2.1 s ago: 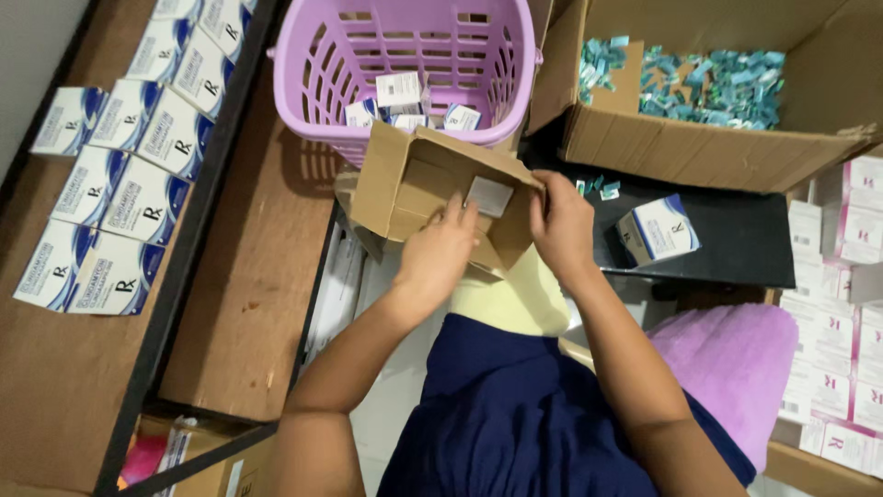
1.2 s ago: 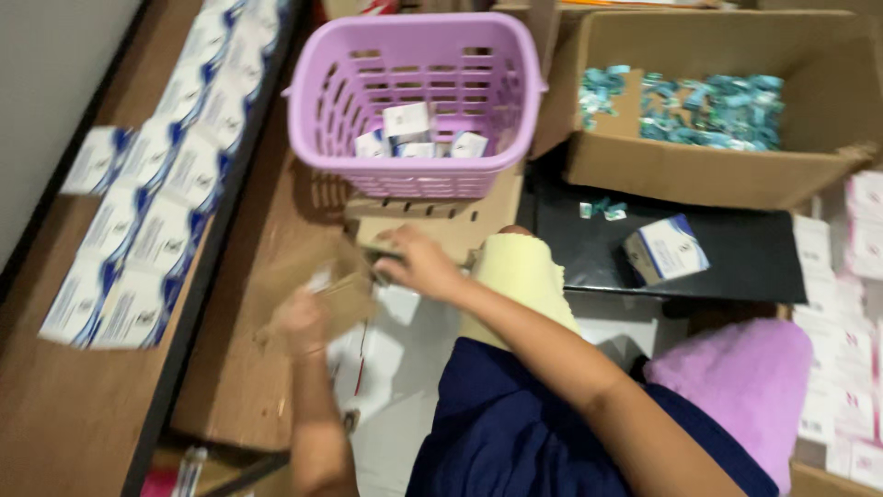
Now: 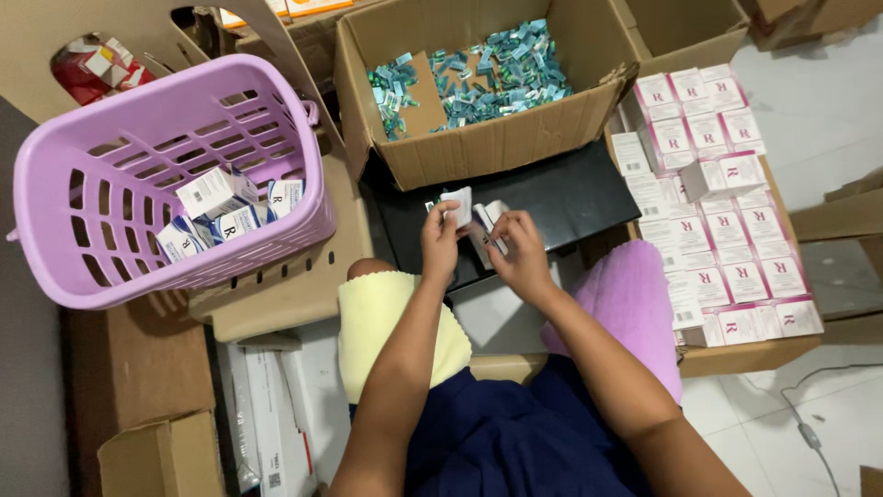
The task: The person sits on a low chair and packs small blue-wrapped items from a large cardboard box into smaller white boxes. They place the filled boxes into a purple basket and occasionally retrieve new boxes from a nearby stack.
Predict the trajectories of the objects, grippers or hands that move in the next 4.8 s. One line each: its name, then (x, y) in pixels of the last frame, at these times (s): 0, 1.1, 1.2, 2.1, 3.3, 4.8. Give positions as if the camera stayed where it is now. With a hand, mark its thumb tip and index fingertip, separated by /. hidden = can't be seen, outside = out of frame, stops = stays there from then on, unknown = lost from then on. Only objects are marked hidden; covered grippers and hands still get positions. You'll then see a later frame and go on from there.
folded white paper leaflet: (457, 206) (513, 202) (523, 193) (511, 223) (537, 215) hidden
white and blue Rx medicine box: (488, 231) (503, 241) (500, 234) (506, 190) (513, 204) (532, 205)
left hand: (457, 212)/(453, 198) (477, 239)/(493, 202) (468, 229)/(481, 196) (499, 227)/(500, 208) (524, 246)/(513, 212) (528, 252)/(516, 222)
right hand: (488, 247)/(495, 235) (525, 206)/(527, 205) (536, 201)/(539, 202) (523, 212)/(520, 210) (546, 211)/(543, 207) (562, 213)/(572, 189)

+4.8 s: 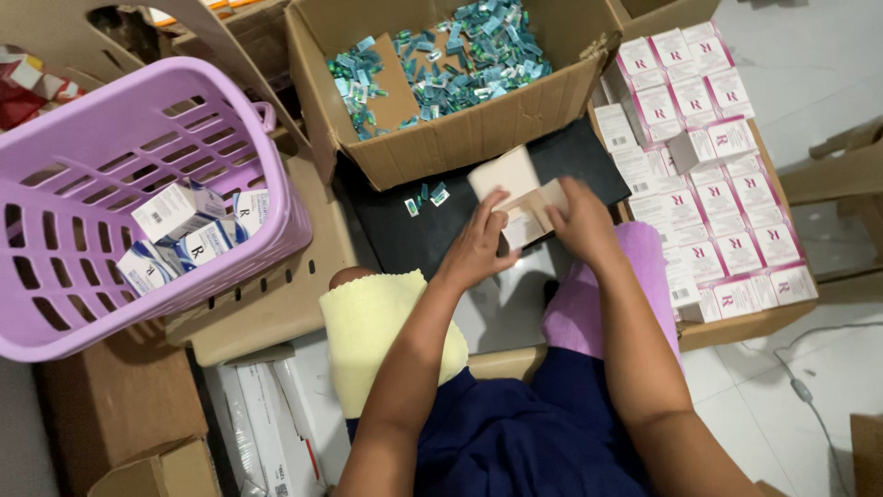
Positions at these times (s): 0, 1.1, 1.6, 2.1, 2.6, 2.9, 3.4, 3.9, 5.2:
white and blue Rx medicine box: (519, 207) (582, 181) stops
bunch of small blue-wrapped packets: hidden hidden hidden hidden hidden (466, 113) (483, 102) (452, 118) (462, 213)
left hand: (517, 251)/(503, 220) (423, 177)/(424, 175) (425, 187)/(426, 185) (427, 184)/(428, 182) (430, 183)/(432, 184) (431, 182)/(433, 178) (446, 191)/(433, 167) (445, 160)/(419, 96) (439, 212)/(430, 205)
right hand: (551, 207)/(560, 180) (587, 199)/(622, 165) (576, 206)/(617, 164) (532, 142)/(553, 99) (458, 161)/(462, 100) (460, 139)/(454, 102) (464, 119)/(480, 85) (461, 93)/(481, 72) (467, 203)/(483, 194)

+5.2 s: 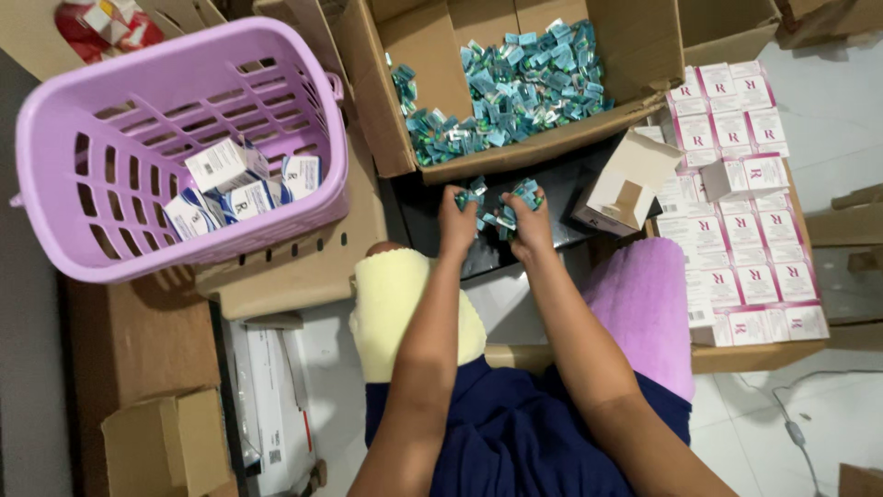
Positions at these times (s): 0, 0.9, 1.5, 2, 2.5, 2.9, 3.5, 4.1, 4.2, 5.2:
large cardboard box of blue packets: (513, 76) (513, 76) (513, 76) (513, 76) (521, 64) (517, 71) (519, 69) (498, 61) (498, 63) (500, 78)
left hand: (474, 201)/(466, 194) (493, 213)/(487, 187) (497, 216)/(492, 177) (475, 184)/(461, 160) (464, 176)/(467, 172) (464, 174)/(464, 166) (473, 176)/(477, 168) (445, 132)/(441, 124) (443, 120)/(434, 110) (584, 209)/(572, 178)
right hand: (504, 195)/(520, 188) (496, 205)/(506, 183) (542, 189)/(547, 181) (591, 221)/(605, 188) (591, 219)/(603, 186) (590, 218)/(602, 186) (587, 219)/(599, 185) (593, 222)/(601, 188) (593, 223)/(599, 190) (624, 198)/(648, 171)

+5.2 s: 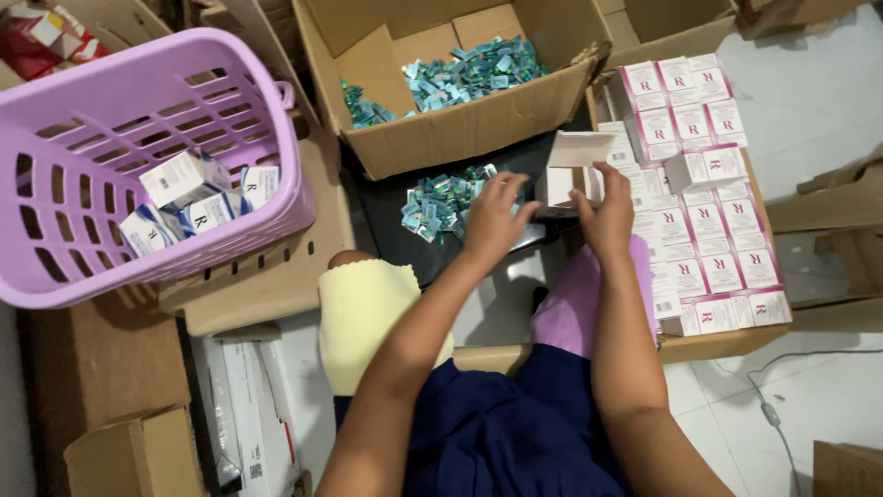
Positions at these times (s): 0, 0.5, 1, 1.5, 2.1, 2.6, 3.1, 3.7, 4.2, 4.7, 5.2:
white and blue Rx medicine box: (574, 179) (565, 162) (554, 143) stops
left hand: (536, 206)/(523, 176) (521, 161)/(520, 143) (538, 152)/(519, 135) (451, 190)/(438, 176) (462, 229)/(465, 226) (459, 215)/(455, 215) (515, 147)/(511, 138) (480, 240)/(478, 237) (520, 162)/(513, 154) (473, 240)/(467, 228) (486, 233)/(481, 228)
right hand: (577, 193)/(597, 165) (599, 179)/(616, 167) (566, 177)/(578, 165) (565, 179)/(589, 158) (486, 215)/(483, 206) (557, 164)/(556, 152) (539, 195)/(532, 186) (518, 202)/(515, 197) (564, 170)/(560, 161) (502, 221)/(499, 218) (563, 169)/(569, 154)

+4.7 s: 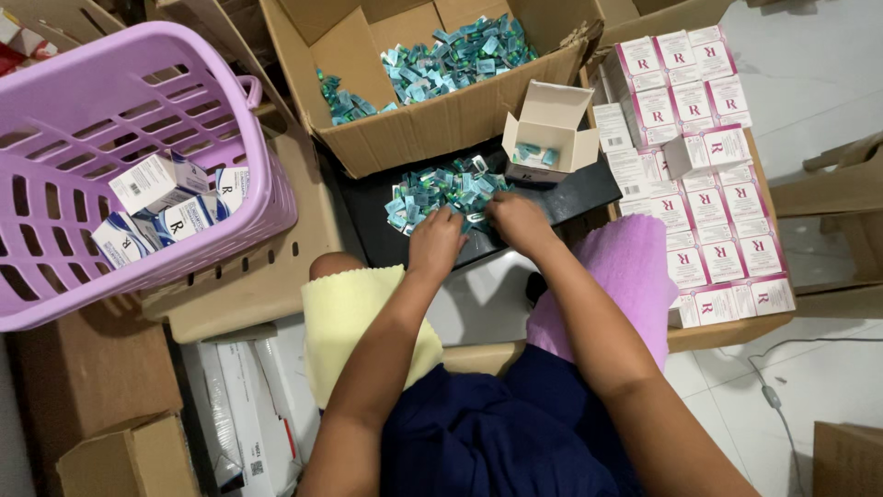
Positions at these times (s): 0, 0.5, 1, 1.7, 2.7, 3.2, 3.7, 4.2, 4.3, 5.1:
left hand: (464, 240)/(458, 228) (477, 234)/(472, 229) (504, 172)/(501, 148) (457, 236)/(449, 231) (517, 176)/(507, 169) (465, 237)/(466, 228) (478, 216)/(476, 214) (516, 160)/(522, 140) (484, 184)/(491, 169) (465, 211)/(459, 207)
right hand: (494, 221)/(491, 217) (556, 167)/(561, 151) (521, 203)/(519, 195) (525, 189)/(525, 181) (574, 153)/(578, 136) (495, 223)/(490, 211) (552, 171)/(554, 159) (547, 175)/(546, 164) (523, 193)/(519, 185) (561, 172)/(565, 156)

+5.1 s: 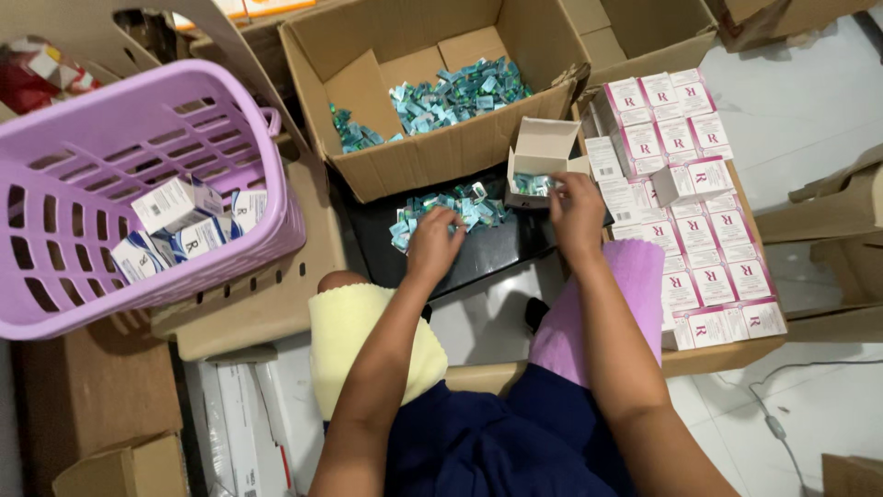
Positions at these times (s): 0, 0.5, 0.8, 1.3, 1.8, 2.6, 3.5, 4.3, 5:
left hand: (463, 227)/(458, 223) (481, 205)/(481, 193) (448, 251)/(454, 239) (466, 238)/(464, 235) (509, 197)/(508, 184) (426, 259)/(432, 255) (500, 190)/(495, 184) (459, 240)/(452, 236) (472, 209)/(469, 197)
right hand: (551, 189)/(554, 174) (522, 205)/(519, 197) (483, 237)/(477, 228) (541, 191)/(542, 185) (542, 193)/(542, 186) (499, 232)/(502, 230) (539, 188)/(539, 182) (519, 204)/(521, 195) (535, 199)/(535, 193)

